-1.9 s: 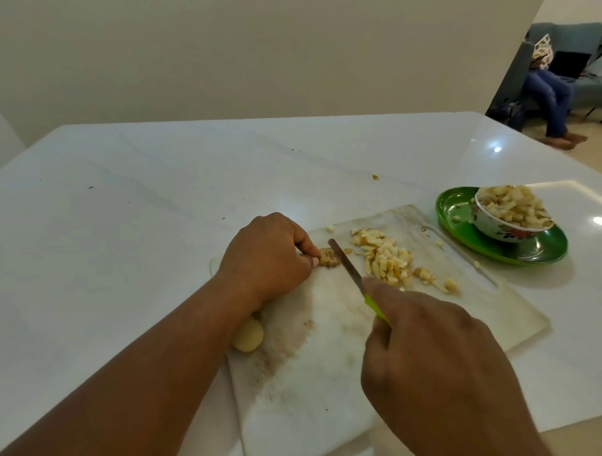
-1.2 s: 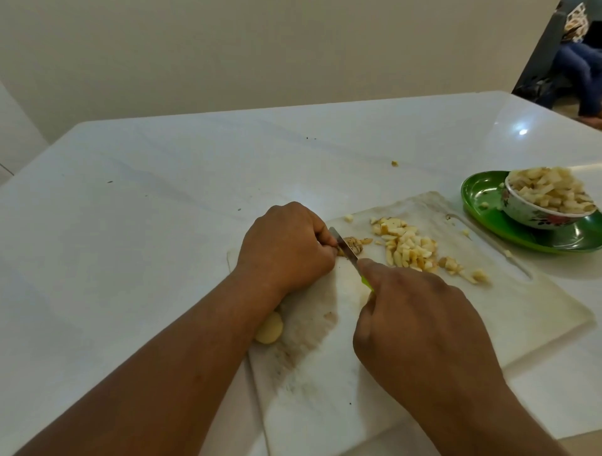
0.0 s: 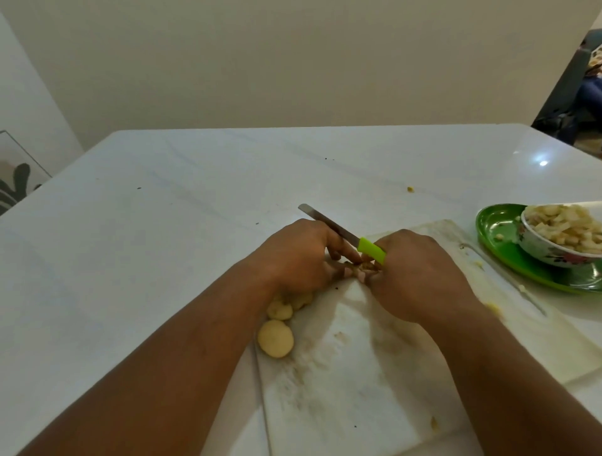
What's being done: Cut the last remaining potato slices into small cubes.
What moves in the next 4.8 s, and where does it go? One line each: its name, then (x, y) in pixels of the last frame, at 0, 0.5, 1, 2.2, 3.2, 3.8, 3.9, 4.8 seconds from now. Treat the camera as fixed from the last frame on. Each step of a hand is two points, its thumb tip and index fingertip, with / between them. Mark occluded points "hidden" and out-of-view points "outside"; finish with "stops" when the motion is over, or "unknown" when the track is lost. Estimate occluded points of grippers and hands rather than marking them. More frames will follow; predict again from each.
green-handled knife: (358, 244) (357, 240) (391, 243) (398, 295) (372, 286) (365, 281) (368, 290) (361, 291)
left hand: (354, 269)/(361, 257) (345, 272)/(344, 259) (355, 268)/(351, 254) (363, 266)/(352, 255) (356, 261)/(349, 258) (353, 262)/(345, 264) (354, 261)/(343, 265) (327, 258)/(333, 264)
right hand: (361, 270)/(375, 270) (374, 267)/(358, 247) (396, 257)/(387, 224) (410, 325)/(399, 253) (386, 315)/(373, 251) (379, 314)/(362, 257) (384, 322)/(371, 253) (375, 325)/(375, 254)

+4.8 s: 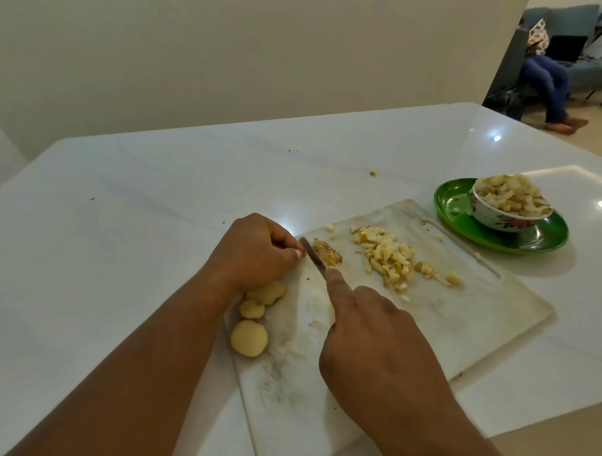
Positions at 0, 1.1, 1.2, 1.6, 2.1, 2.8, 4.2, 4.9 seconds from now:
green-handled knife: (327, 276) (387, 298) (404, 296) (404, 301) (368, 286) (360, 286) (370, 293) (372, 290)
oval potato slice: (267, 291) (273, 291) (274, 292) (328, 273) (338, 266) (335, 267) (332, 266) (340, 267)
left hand: (295, 249)/(302, 254) (281, 312)/(277, 283) (293, 302)/(279, 278) (335, 295)/(322, 272) (346, 266)/(328, 259) (326, 264)/(327, 262) (325, 266)/(318, 263) (338, 269)/(328, 268)
right hand: (343, 308)/(337, 239) (408, 321)/(392, 254) (427, 317)/(410, 249) (424, 314)/(405, 251) (384, 307)/(359, 241) (382, 316)/(353, 249) (385, 315)/(360, 241) (386, 299)/(355, 247)

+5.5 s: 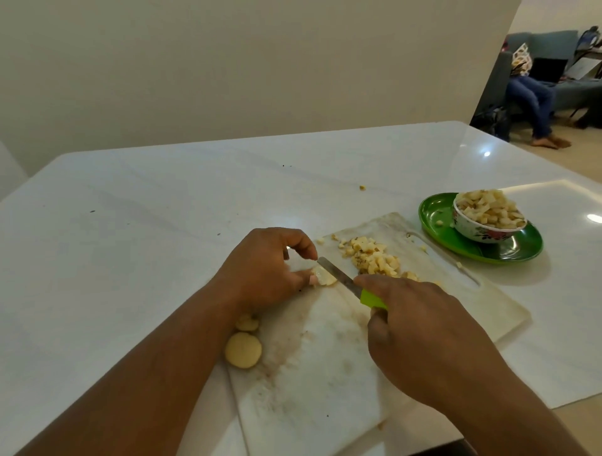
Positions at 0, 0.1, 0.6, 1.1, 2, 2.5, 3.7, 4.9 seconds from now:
green-handled knife: (361, 294) (360, 294) (356, 265) (323, 249) (316, 257) (360, 258) (360, 290) (353, 318)
left hand: (319, 276)/(317, 260) (319, 277)/(331, 267) (320, 271)/(325, 246) (316, 282)/(321, 272) (315, 273)/(313, 268) (321, 271)/(323, 244) (325, 267)/(321, 264) (324, 266)/(317, 265)
right hand: (377, 301)/(350, 255) (375, 301)/(350, 256) (358, 275)/(356, 259) (331, 266)/(340, 263) (326, 271)/(327, 273) (368, 267)/(355, 227) (374, 319)/(361, 253) (363, 342)/(354, 269)

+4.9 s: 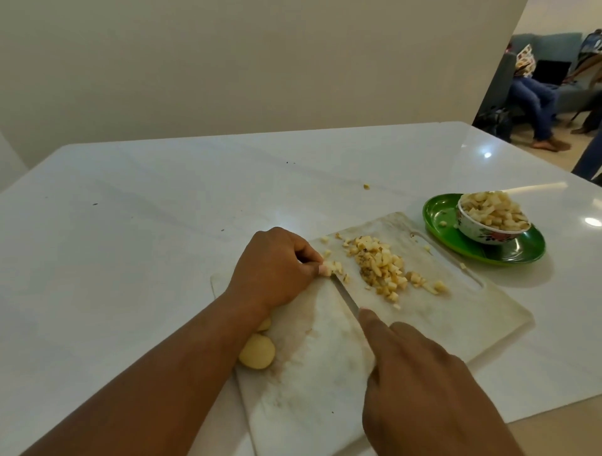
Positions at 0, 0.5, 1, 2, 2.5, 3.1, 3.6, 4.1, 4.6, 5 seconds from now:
green-handled knife: (359, 317) (340, 285) (365, 309) (367, 280) (366, 286) (363, 286) (347, 280) (366, 299) (364, 314) (350, 315)
large round potato slice: (256, 352) (256, 352) (256, 352) (256, 352) (257, 349) (312, 273) stops
left hand: (329, 264)/(322, 263) (315, 261)/(319, 261) (324, 263)/(313, 268) (262, 348)/(278, 304) (266, 368)/(272, 335) (316, 283)/(314, 259) (319, 274)/(306, 264) (322, 277)/(305, 267) (312, 269)/(304, 266) (315, 272)/(302, 269)
right hand: (370, 341)/(361, 268) (355, 313)/(345, 248) (378, 340)/(367, 269) (383, 311)/(369, 257) (379, 304)/(363, 254) (377, 305)/(358, 253) (362, 308)/(342, 250) (380, 327)/(358, 259) (377, 340)/(353, 269) (370, 355)/(337, 300)

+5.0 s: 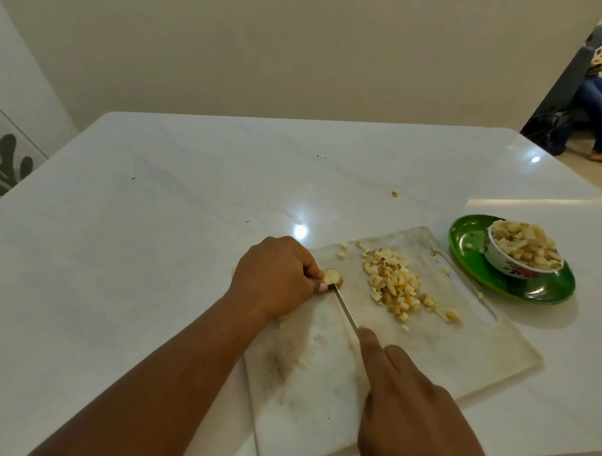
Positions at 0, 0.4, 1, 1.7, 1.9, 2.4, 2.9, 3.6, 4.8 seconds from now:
green-handled knife: (358, 332) (348, 316) (343, 311) (335, 258) (322, 259) (320, 253) (341, 284) (330, 295) (347, 318)
large round potato slice: (331, 279) (331, 280) (332, 277) (329, 277) (325, 273) stops
left hand: (331, 280)/(319, 275) (329, 281)/(317, 280) (322, 275)/(320, 273) (323, 279)/(333, 267) (322, 275)/(319, 269) (317, 274)/(316, 260) (323, 273)/(314, 262) (321, 273)/(313, 267) (311, 266)/(310, 272)
right hand: (372, 375)/(348, 314) (355, 349)/(354, 279) (354, 345)/(347, 281) (331, 276)/(348, 281) (341, 280)/(337, 283) (343, 272)/(338, 277) (348, 316)/(342, 253) (337, 342)/(334, 275) (352, 358)/(352, 288)

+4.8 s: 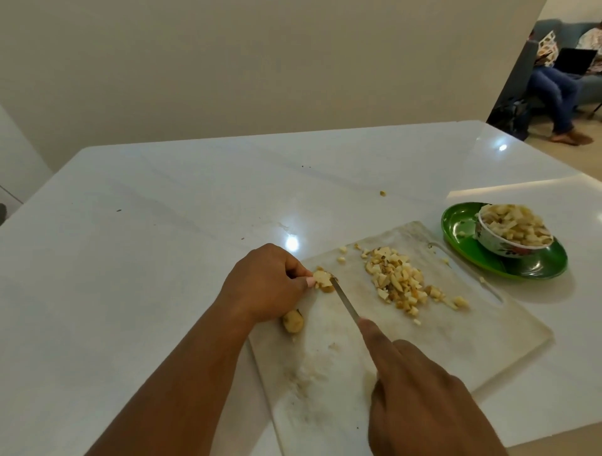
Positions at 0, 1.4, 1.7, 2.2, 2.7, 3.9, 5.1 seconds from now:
green-handled knife: (358, 321) (392, 302) (389, 306) (366, 311) (372, 319) (402, 317) (365, 304)
small round potato slice: (293, 322) (321, 282) (332, 311) (334, 289) stops
left hand: (312, 275)/(312, 281) (331, 289)/(331, 280) (343, 324)/(336, 299) (340, 288)/(337, 285) (335, 288)/(330, 288) (332, 288)/(335, 279) (333, 283)/(335, 280)
right hand: (369, 361)/(359, 289) (409, 339)/(399, 274) (405, 342)/(394, 276) (388, 338)/(365, 279) (394, 353)/(376, 285) (417, 336)/(402, 278) (381, 329)/(363, 270)

